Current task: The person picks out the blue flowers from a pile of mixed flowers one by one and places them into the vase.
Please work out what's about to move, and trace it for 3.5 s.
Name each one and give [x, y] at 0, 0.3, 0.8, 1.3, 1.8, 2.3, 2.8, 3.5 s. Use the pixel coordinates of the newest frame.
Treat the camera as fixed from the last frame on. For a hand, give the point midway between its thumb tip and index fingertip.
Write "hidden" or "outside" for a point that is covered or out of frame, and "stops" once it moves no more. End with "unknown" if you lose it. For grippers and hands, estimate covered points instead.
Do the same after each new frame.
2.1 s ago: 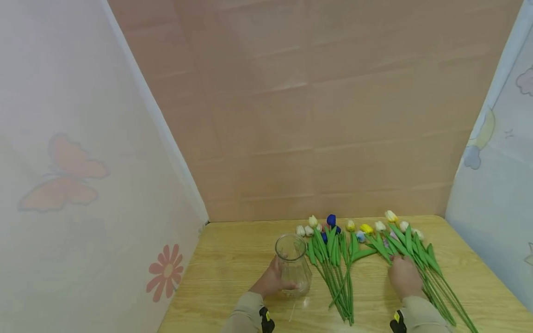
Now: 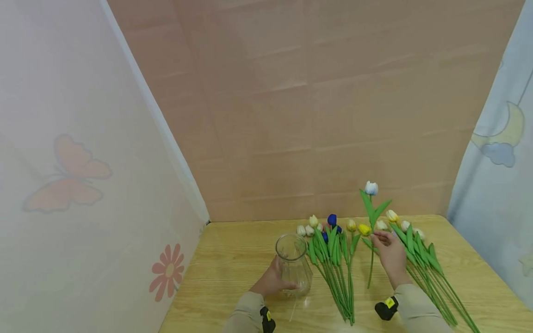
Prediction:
light blue tulip: [372, 227] [386, 228] [395, 257] stops
pale yellow tulip: [350, 265] [350, 265] [350, 265] [350, 265] [350, 265] [349, 265] [350, 265] [355, 239]
right hand: [380, 236] [396, 238] [405, 262] [411, 270] [379, 258] [357, 274] [356, 275] [363, 248]

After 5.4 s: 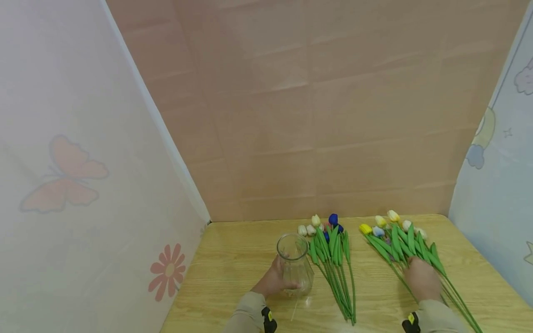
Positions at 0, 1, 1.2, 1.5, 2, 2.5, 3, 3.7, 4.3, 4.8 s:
cream yellow tulip: [331, 263] [331, 263] [332, 263] [332, 263] [332, 254] [358, 231] [385, 253] [385, 267] stops
right hand: [413, 267] [340, 274] [340, 276] [341, 279] [342, 267] [367, 240] [393, 263] [395, 281] [381, 270] [341, 271]

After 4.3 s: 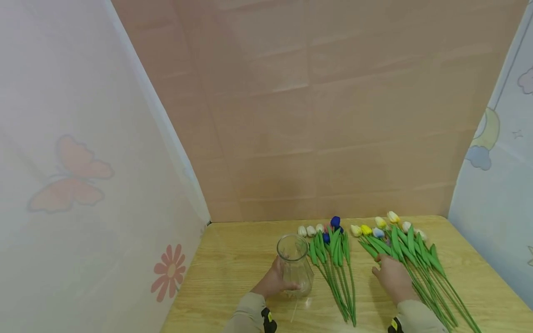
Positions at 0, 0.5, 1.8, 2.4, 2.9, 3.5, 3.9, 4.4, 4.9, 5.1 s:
dark blue tulip: [337, 264] [337, 263] [337, 253] [336, 227] [327, 243] [323, 245] [321, 244] [313, 233] [266, 203] [269, 211]
left hand: [297, 270] [297, 271] [297, 270] [297, 271] [289, 263] [316, 231] [327, 238] [318, 228] [268, 198] [273, 207]
right hand: [381, 271] [341, 272] [344, 258] [340, 242] [336, 257] [333, 259] [331, 259] [330, 262] stops

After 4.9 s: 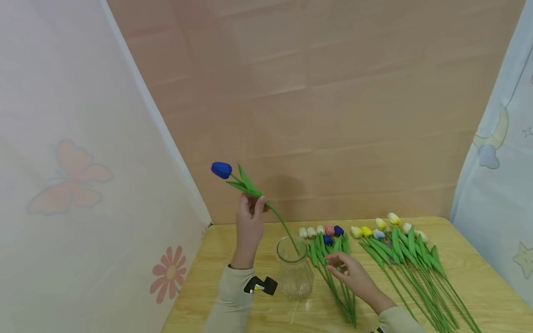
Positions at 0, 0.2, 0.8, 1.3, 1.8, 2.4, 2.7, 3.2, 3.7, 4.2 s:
dark blue tulip: [266, 203] [270, 211] [291, 241] stops
dark blue tulip: [347, 253] [347, 253] [347, 253] [347, 253] [347, 253] [347, 253] [347, 253] [347, 253] [353, 272] [357, 272]
left hand: [268, 198] [273, 207] [297, 241] [291, 236] [279, 243] [294, 275] stops
right hand: [331, 267] [331, 267] [332, 267] [333, 268] [333, 268] [333, 269] [335, 268] [357, 278] [360, 274] [360, 272]

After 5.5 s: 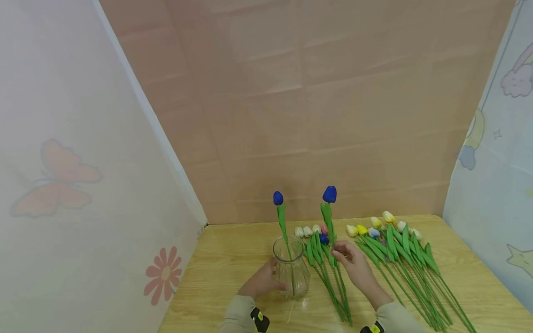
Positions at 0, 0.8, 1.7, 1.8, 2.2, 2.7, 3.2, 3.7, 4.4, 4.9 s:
dark blue tulip: [334, 248] [330, 249] [322, 251] [319, 246] [277, 217] [273, 229] [281, 246] stops
left hand: [287, 275] [314, 229] [326, 240] [322, 236] [279, 208] [276, 222] [287, 239] [278, 235] [290, 269] [292, 271]
right hand: [338, 252] [333, 255] [328, 260] [328, 262] [329, 265] [329, 265] [330, 265] [330, 265] stops

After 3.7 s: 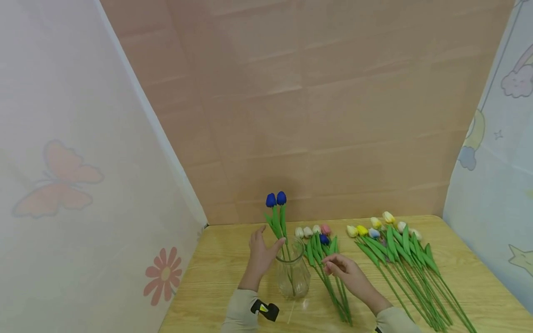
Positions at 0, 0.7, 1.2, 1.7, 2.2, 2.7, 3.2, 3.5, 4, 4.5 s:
white tulip: [325, 266] [325, 266] [325, 266] [325, 266] [326, 267] [325, 265] [364, 229] [374, 239] [389, 259] [390, 261]
left hand: [278, 235] [290, 269] stops
right hand: [330, 266] [332, 267] [333, 268] [338, 272] [335, 282] [333, 272] [373, 242] [389, 252] [400, 269] [397, 273]

